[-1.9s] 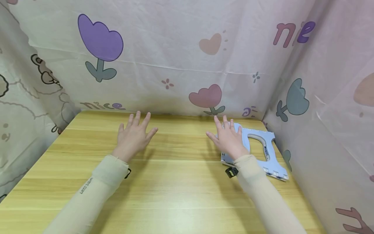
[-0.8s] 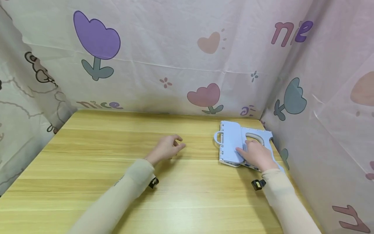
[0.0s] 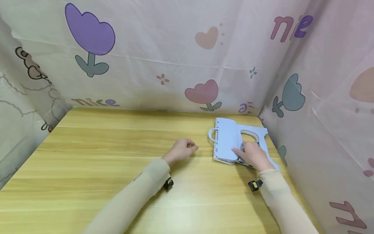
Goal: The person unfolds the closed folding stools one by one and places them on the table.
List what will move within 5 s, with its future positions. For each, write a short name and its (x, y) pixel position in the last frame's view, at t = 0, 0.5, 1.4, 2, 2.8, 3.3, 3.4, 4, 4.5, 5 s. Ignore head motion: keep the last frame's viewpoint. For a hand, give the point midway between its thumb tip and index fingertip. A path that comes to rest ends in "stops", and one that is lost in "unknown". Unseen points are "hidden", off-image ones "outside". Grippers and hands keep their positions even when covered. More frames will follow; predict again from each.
light blue folding stool: (241, 143) (226, 142) (202, 142) (187, 143) (170, 146) (165, 146) (165, 146) (163, 143) (161, 138) (165, 132)
left hand: (193, 148) (193, 150) (176, 153) (158, 156) (140, 158) (136, 158) (135, 158) (131, 152) (130, 140) (138, 127)
right hand: (236, 153) (220, 153) (195, 154) (178, 157) (161, 162) (167, 167) (166, 167) (164, 163) (163, 160) (166, 157)

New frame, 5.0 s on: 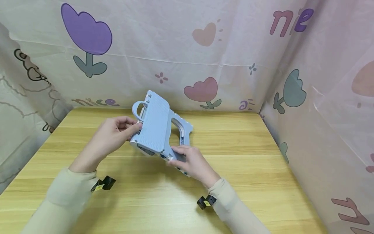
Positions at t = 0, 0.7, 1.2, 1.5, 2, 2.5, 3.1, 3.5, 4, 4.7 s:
light blue folding stool: (162, 131) (169, 127) (173, 127) (174, 127) (175, 127) (174, 127) (174, 127) (174, 127) (174, 127) (177, 129)
left hand: (136, 127) (152, 118) (165, 117) (169, 117) (164, 131) (167, 149) (170, 153) (169, 153) (163, 153) (159, 154)
right hand: (165, 156) (169, 152) (168, 154) (169, 156) (169, 158) (169, 158) (169, 158) (170, 158) (175, 157) (185, 157)

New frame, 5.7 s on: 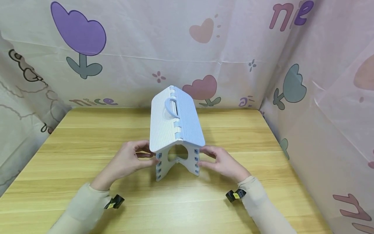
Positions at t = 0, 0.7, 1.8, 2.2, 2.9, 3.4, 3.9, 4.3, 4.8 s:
left hand: (154, 156) (152, 110) (162, 97) (161, 98) (162, 100) (162, 102) (163, 106) (164, 114) (165, 116)
right hand: (193, 158) (195, 120) (182, 113) stops

